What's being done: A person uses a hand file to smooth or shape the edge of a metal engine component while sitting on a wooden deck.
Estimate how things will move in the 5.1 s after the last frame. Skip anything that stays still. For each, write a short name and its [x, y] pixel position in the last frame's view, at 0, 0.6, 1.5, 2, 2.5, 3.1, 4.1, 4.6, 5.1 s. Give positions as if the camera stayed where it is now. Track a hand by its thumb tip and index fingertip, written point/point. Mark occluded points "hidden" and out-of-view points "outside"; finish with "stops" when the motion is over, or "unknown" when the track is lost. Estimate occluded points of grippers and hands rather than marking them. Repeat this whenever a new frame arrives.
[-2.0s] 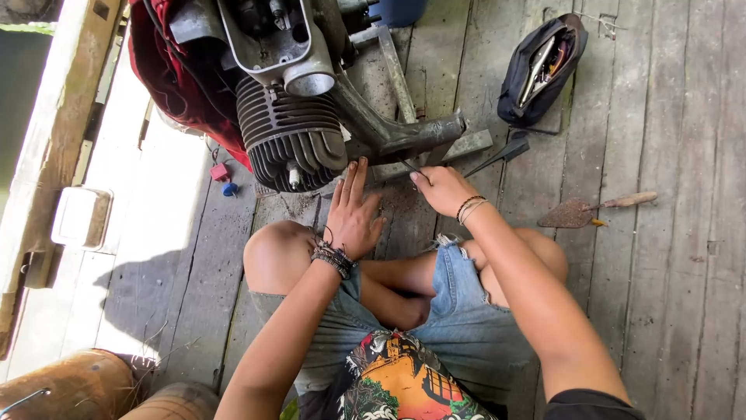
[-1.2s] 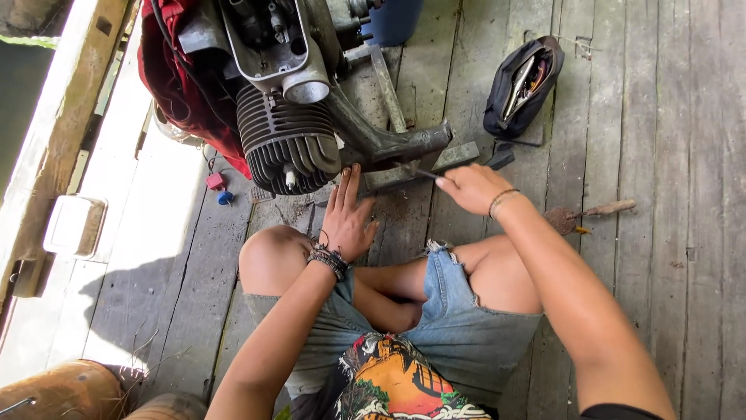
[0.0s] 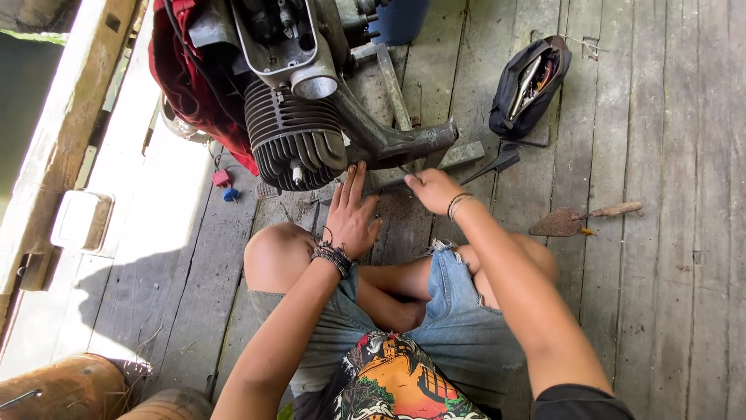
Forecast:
thin metal hand file with orange handle: [406, 173] [407, 188] [416, 201] [417, 204] [417, 197] [414, 202] [416, 168] stops
right hand: [408, 180]/[421, 200] [415, 198]/[420, 218] [424, 214]/[421, 236] [422, 225]/[425, 203] [433, 221]/[423, 204] [441, 191]/[424, 184] [425, 172]/[421, 170] [437, 179]/[437, 177] [429, 179]/[433, 178]

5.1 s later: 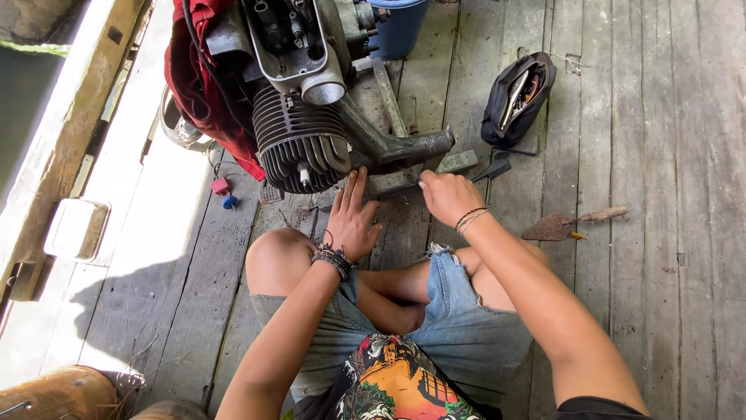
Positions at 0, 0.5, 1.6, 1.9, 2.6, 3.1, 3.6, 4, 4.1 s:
thin metal hand file with orange handle: [416, 178] [412, 177] [407, 184] [423, 179] [408, 180] [433, 189] [421, 199] stops
right hand: [426, 187]/[429, 185] [421, 188]/[422, 186] [417, 197]/[414, 195] [435, 187]/[435, 189] [420, 191]/[417, 190] [452, 202]/[451, 207] [431, 219]/[426, 225] stops

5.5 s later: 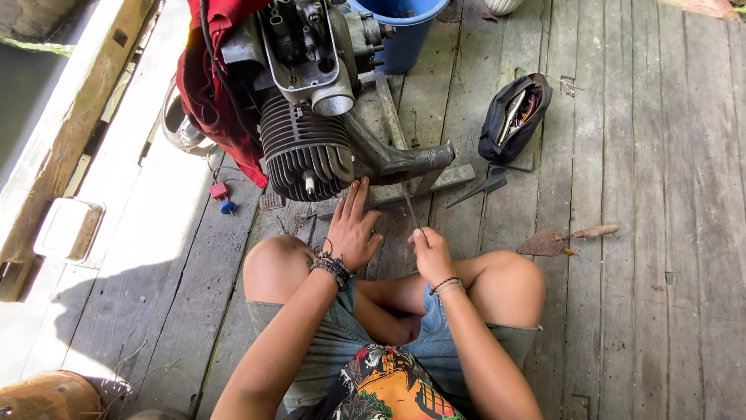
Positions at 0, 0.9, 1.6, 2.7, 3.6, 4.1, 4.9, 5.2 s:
thin metal hand file with orange handle: [411, 212] [410, 187] [407, 186] [411, 189] [422, 190] [428, 194] [402, 187] [424, 189]
right hand: [418, 234]/[409, 244] [420, 190]/[428, 202] [410, 194]/[417, 206] [413, 198]/[422, 212] [431, 196]/[441, 205] [437, 199]/[451, 211] [406, 195]/[417, 203] [430, 195]/[442, 202]

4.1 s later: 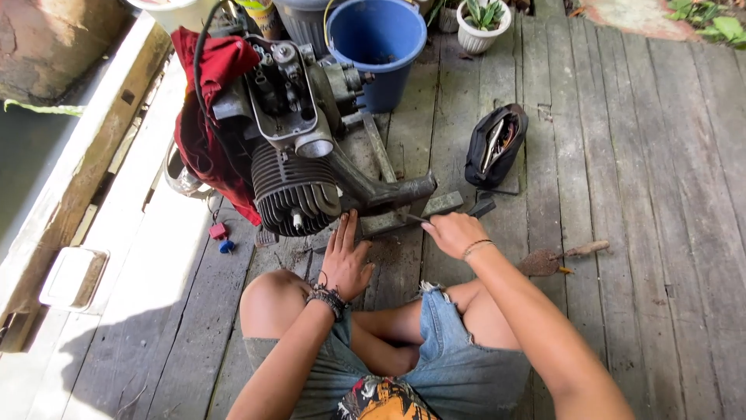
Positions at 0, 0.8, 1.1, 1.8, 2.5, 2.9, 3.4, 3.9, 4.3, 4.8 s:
thin metal hand file with orange handle: [418, 219] [393, 214] [414, 215] [388, 217] [411, 216] [399, 215] [411, 224] [398, 230] [392, 215] [386, 220]
right hand: [427, 224]/[443, 235] [397, 221]/[409, 228] [420, 220]/[434, 226] [391, 222]/[401, 234] [419, 220]/[432, 225] [404, 219]/[416, 228] [421, 237]/[433, 253] [405, 241]/[409, 263] [392, 218]/[402, 238] [387, 226]/[397, 241]

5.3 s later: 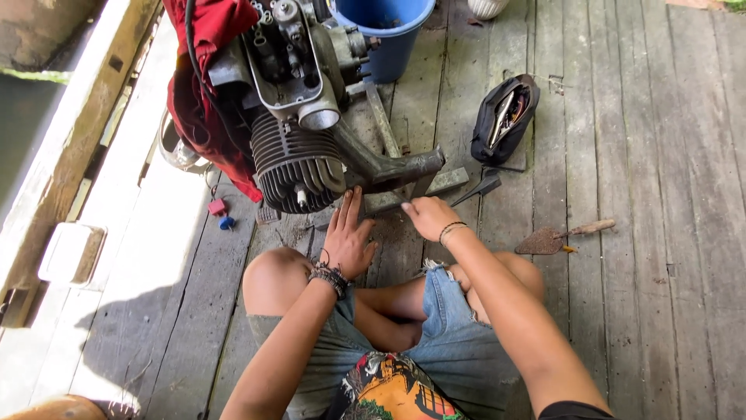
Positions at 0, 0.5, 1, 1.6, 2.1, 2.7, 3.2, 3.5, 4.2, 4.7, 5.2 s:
thin metal hand file with orange handle: [403, 199] [397, 200] [396, 192] [429, 198] [416, 203] [411, 214] [395, 215] [394, 211] [391, 212] [416, 214] [414, 208]
right hand: [407, 206]/[417, 219] [396, 201]/[400, 222] [397, 198]/[409, 209] [442, 205]/[457, 215] [427, 214]/[445, 228] [421, 228]/[423, 249] [403, 229]/[405, 251] [403, 225]/[402, 246] [396, 224]/[390, 244] [428, 230]/[428, 236] [440, 238]/[421, 214]

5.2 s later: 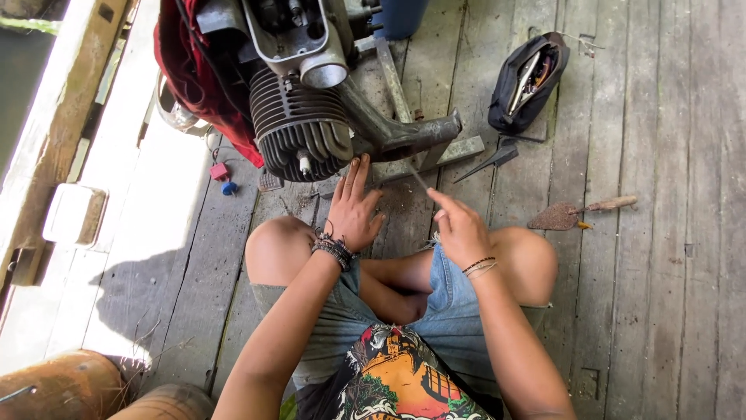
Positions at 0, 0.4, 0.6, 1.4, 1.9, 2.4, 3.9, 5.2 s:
thin metal hand file with orange handle: [422, 182] [412, 180] [413, 171] [432, 168] [429, 171] [419, 187] [427, 166] [408, 172]
right hand: [448, 215]/[429, 188] [441, 207]/[420, 187] [443, 197]/[422, 178] [472, 188]/[447, 173] [461, 200]/[439, 178] [441, 222]/[426, 194] [464, 185]/[438, 169] [420, 183]/[403, 164]

